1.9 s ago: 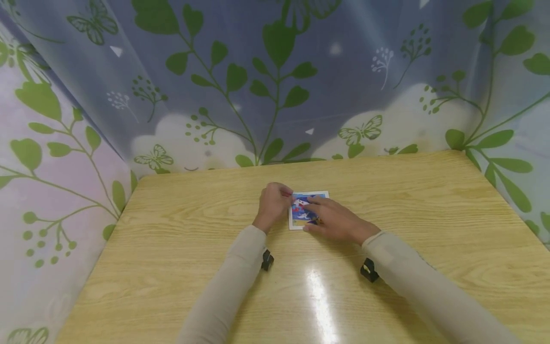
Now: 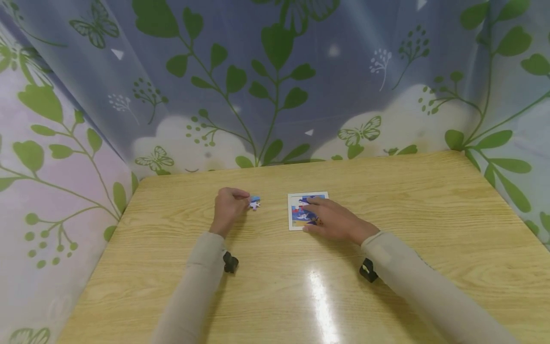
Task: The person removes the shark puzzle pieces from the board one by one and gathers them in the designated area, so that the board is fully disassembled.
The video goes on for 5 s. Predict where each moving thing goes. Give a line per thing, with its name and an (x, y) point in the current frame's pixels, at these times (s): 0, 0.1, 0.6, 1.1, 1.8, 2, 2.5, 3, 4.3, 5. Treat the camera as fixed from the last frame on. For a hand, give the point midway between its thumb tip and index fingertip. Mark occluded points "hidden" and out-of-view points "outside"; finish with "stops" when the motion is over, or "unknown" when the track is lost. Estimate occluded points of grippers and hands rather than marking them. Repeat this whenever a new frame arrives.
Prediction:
red and blue edge puzzle piece: (297, 212) (297, 212) (297, 212) (297, 212) (297, 212) (297, 212) (297, 212) (300, 212) (299, 210) (280, 210)
left hand: (252, 197) (252, 198) (251, 198) (258, 198) (288, 203) (291, 204) (296, 208) (294, 208) (293, 202) (275, 203)

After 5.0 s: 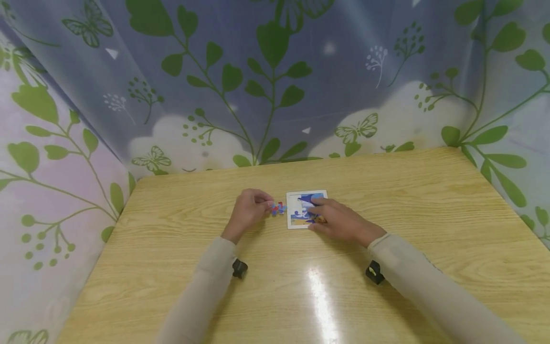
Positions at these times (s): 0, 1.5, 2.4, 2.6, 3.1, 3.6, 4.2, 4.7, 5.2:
red and blue edge puzzle piece: (278, 208) (248, 214) stops
left hand: (273, 202) (246, 207) (249, 207) (249, 206) (254, 205) (275, 209) (292, 215) stops

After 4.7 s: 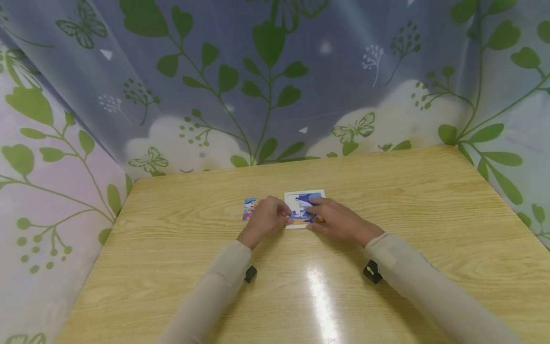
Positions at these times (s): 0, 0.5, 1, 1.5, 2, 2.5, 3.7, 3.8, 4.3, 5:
yellow and blue corner puzzle piece: (296, 219) (295, 219) (294, 219) (279, 217) (258, 220) (248, 226) stops
left hand: (291, 216) (291, 214) (289, 212) (275, 210) (255, 214) (246, 219) (246, 220) (246, 220) (248, 217) (279, 203)

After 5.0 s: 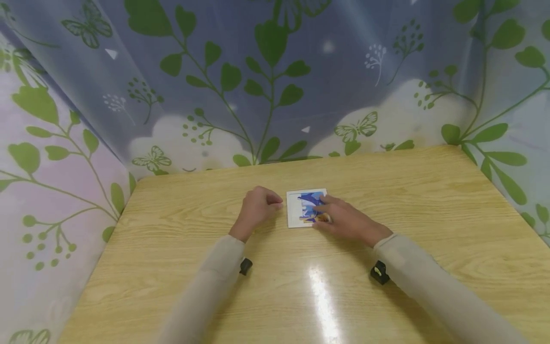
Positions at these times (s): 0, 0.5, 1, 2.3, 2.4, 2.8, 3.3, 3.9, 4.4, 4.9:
dark blue edge puzzle piece: (306, 198) (306, 198) (306, 198) (304, 195) (302, 195) (288, 196) (273, 199) (268, 201) stops
left hand: (281, 202) (296, 198) (299, 198) (295, 194) (293, 194) (279, 195) (266, 198) (261, 200) (263, 200) (283, 200)

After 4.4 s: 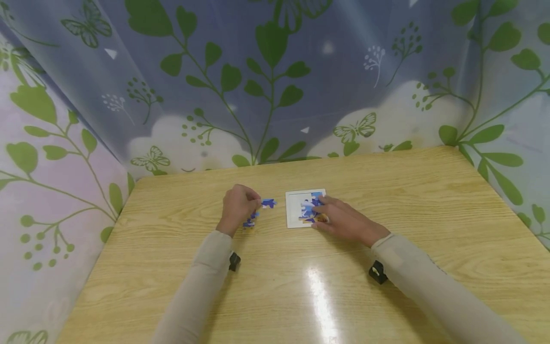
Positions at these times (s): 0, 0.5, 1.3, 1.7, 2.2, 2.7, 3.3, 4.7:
light blue and white puzzle piece: (307, 208) (307, 208) (307, 208) (317, 207) (316, 204) (311, 203) (282, 207) (268, 215)
left hand: (262, 200) (282, 200) (308, 203) (309, 203) (310, 200) (305, 199) (278, 202) (264, 210)

